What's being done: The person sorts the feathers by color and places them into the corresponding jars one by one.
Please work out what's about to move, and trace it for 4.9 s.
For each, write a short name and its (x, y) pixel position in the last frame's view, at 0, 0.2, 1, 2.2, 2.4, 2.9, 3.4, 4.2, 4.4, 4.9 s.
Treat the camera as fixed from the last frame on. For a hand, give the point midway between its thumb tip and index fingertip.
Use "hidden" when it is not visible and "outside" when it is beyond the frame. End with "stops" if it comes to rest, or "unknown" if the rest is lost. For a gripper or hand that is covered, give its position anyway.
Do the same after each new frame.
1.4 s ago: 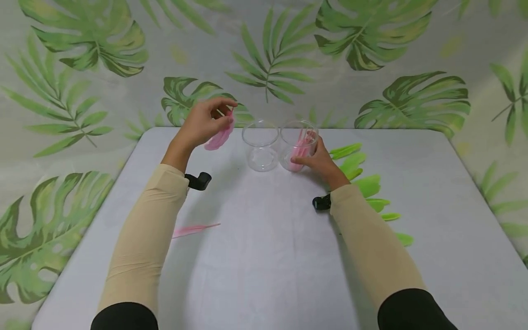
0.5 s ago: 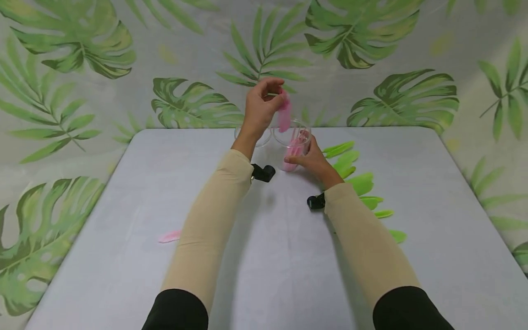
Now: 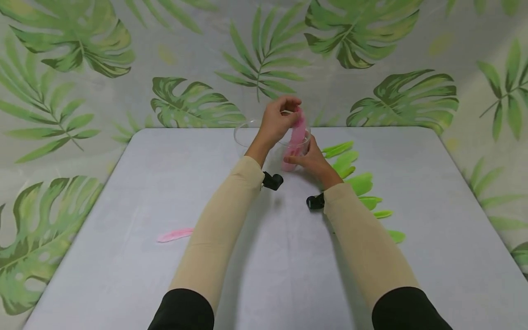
broad pink feather: (298, 131) (296, 133) (294, 138) (296, 151) stops
slim pink feather: (182, 234) (182, 234) (182, 234) (182, 234) (182, 234) (182, 234) (203, 226) (207, 226) (208, 226) hidden
left hand: (304, 109) (302, 111) (301, 115) (292, 114) (276, 125) (230, 191) (212, 224) (212, 226) (212, 224) (214, 205)

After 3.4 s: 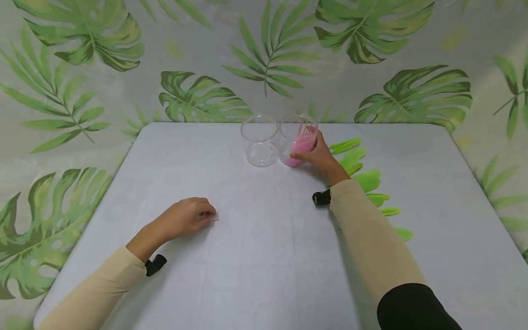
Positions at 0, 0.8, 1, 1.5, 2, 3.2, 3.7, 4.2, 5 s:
slim pink feather: (211, 219) (215, 219) (215, 219) hidden hidden (288, 116) (294, 123) (301, 137) (303, 141)
left hand: (218, 218) (218, 220) (219, 219) (221, 199) (226, 179) (293, 88) (298, 98) (307, 113) (308, 118)

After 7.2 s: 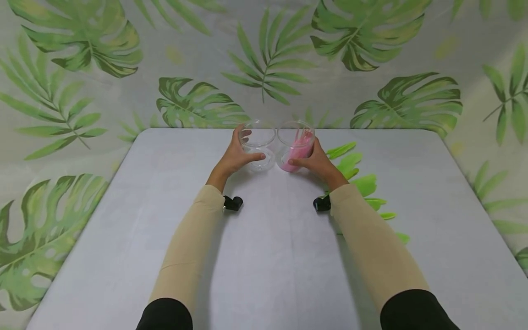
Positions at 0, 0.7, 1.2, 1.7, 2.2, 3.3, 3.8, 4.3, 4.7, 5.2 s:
slim green feather: (339, 149) (339, 149) (339, 149) (329, 152) (332, 134) (318, 84) (265, 116) (260, 131) (257, 134) (256, 137)
right hand: (302, 147) (314, 138) (323, 151) (319, 156) (322, 147) (322, 57) (277, 86) (268, 105) (263, 107) (263, 109)

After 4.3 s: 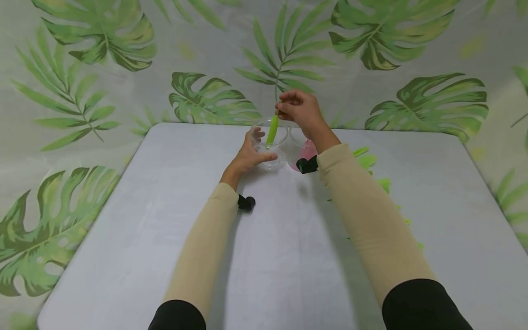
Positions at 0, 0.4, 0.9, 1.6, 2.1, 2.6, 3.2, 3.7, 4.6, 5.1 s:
slim green feather: (273, 129) (270, 132) (269, 135) (272, 147) stops
narrow green feather: (357, 153) (357, 153) (357, 153) (357, 153) (357, 153) (352, 159) (349, 162) (350, 152) (345, 80) (293, 104)
right hand: (282, 103) (277, 105) (277, 107) (318, 100) (346, 148) (338, 163) (338, 163) (341, 154) (347, 48) (298, 72)

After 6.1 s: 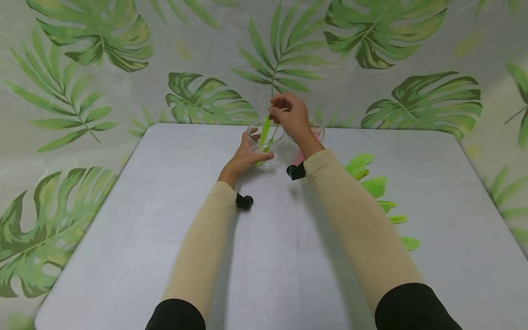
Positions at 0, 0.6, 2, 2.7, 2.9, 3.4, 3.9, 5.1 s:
narrow green feather: (265, 132) (262, 136) (267, 149) stops
broad green feather: (359, 164) (359, 164) (359, 164) (348, 162) (348, 161) (348, 158) (364, 122) (266, 111)
right hand: (272, 106) (272, 109) (341, 164) (339, 185) (338, 184) (339, 177) (350, 129) (275, 82)

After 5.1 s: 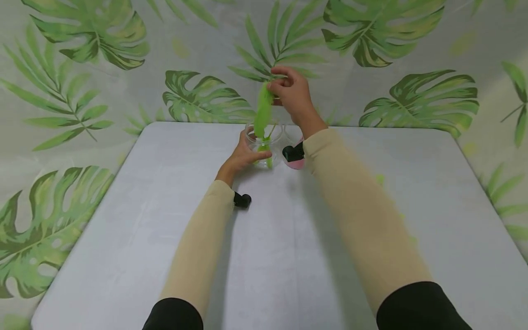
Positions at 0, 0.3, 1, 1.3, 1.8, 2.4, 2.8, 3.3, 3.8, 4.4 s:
broad green feather: (264, 109) (260, 122) (258, 132) stops
small green feather: (355, 175) (355, 175) (355, 175) (355, 175) (355, 175) (355, 175) (352, 178) (352, 174) (358, 164) (364, 136)
right hand: (273, 80) (266, 97) (265, 107) (273, 105) (313, 120) (348, 181) (346, 182) (347, 180) (351, 169) (347, 141)

